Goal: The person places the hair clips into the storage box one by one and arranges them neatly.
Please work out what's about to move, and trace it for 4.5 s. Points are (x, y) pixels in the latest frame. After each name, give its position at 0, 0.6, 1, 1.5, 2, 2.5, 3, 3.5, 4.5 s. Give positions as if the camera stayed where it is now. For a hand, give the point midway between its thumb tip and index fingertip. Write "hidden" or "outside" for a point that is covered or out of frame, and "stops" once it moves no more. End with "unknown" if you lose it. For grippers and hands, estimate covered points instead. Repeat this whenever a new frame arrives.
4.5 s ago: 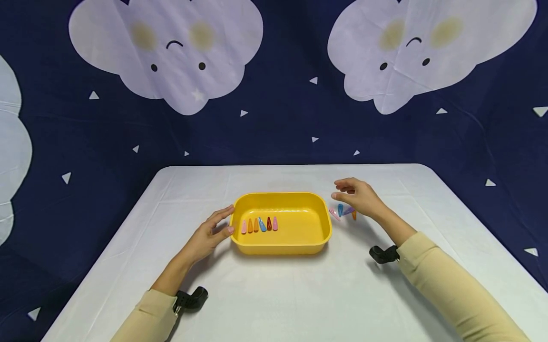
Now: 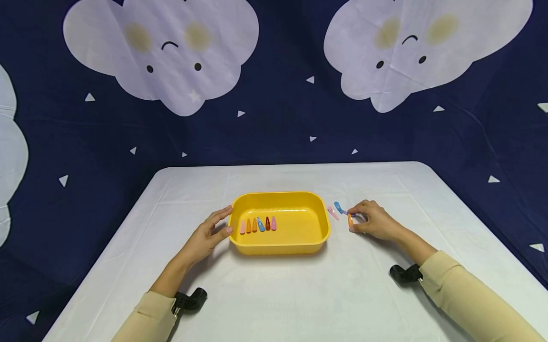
orange hair clip: (350, 220) (351, 219) (349, 213) (342, 203) (325, 198) (309, 195) (298, 196) (288, 198) (277, 210)
right hand: (350, 220) (351, 219) (349, 212) (342, 203) (325, 198) (308, 196) (297, 197) (287, 198) (276, 210)

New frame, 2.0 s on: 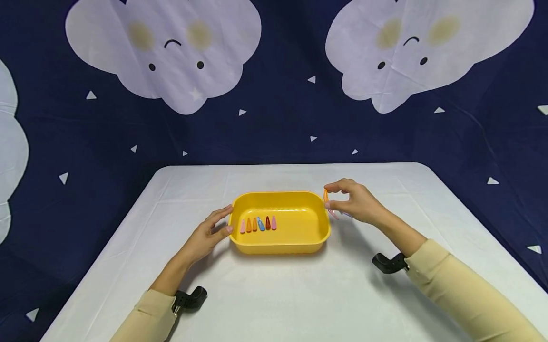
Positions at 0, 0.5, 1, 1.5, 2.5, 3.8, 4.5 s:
orange hair clip: (326, 198) (310, 195) (299, 195) (289, 197) (277, 209) (279, 220) (280, 223)
right hand: (326, 198) (309, 196) (298, 196) (288, 198) (277, 209) (279, 223) (279, 225)

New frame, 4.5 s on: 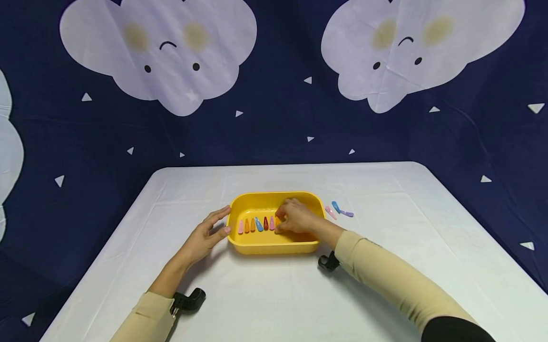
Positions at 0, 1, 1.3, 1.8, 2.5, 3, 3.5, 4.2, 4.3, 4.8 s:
right hand: (276, 225) (275, 216) (276, 209) (287, 198) (308, 189) (326, 191) (341, 195) (344, 207) (344, 209) (342, 213)

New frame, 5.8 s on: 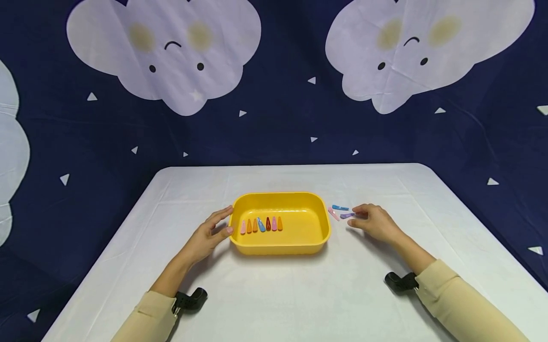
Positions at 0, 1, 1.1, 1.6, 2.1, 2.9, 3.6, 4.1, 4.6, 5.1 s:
purple hair clip: (347, 216) (348, 216) (348, 215) (348, 215) (349, 213) (347, 201) (327, 197) (309, 199) (297, 203) (287, 207)
right hand: (352, 216) (349, 215) (349, 214) (349, 214) (350, 213) (347, 201) (327, 196) (308, 199) (296, 202) (287, 206)

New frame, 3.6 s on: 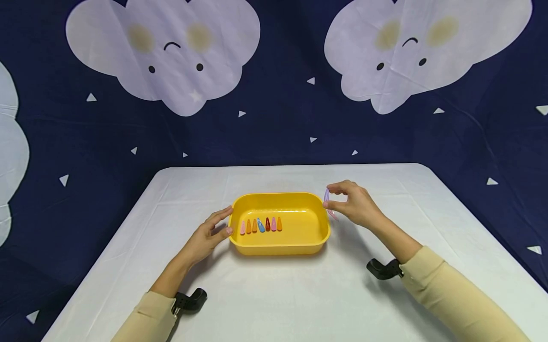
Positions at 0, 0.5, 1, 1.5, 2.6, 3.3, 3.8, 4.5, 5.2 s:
purple hair clip: (326, 197) (309, 199) (296, 203) (287, 207) (285, 219) (285, 223) stops
right hand: (327, 196) (307, 199) (295, 202) (286, 206) (284, 221) (284, 225) (284, 226) (284, 226) (284, 211)

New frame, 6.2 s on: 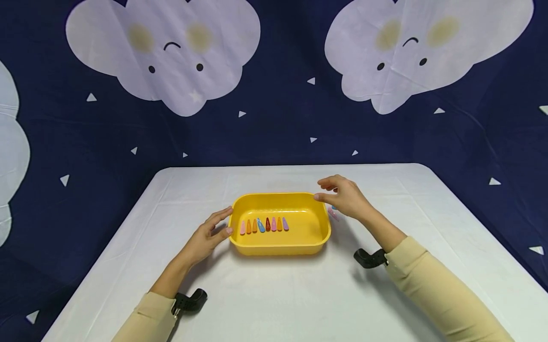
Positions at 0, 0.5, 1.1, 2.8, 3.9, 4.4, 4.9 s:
right hand: (317, 190) (332, 193) (339, 203) (339, 205) (341, 208) (341, 208) (342, 203)

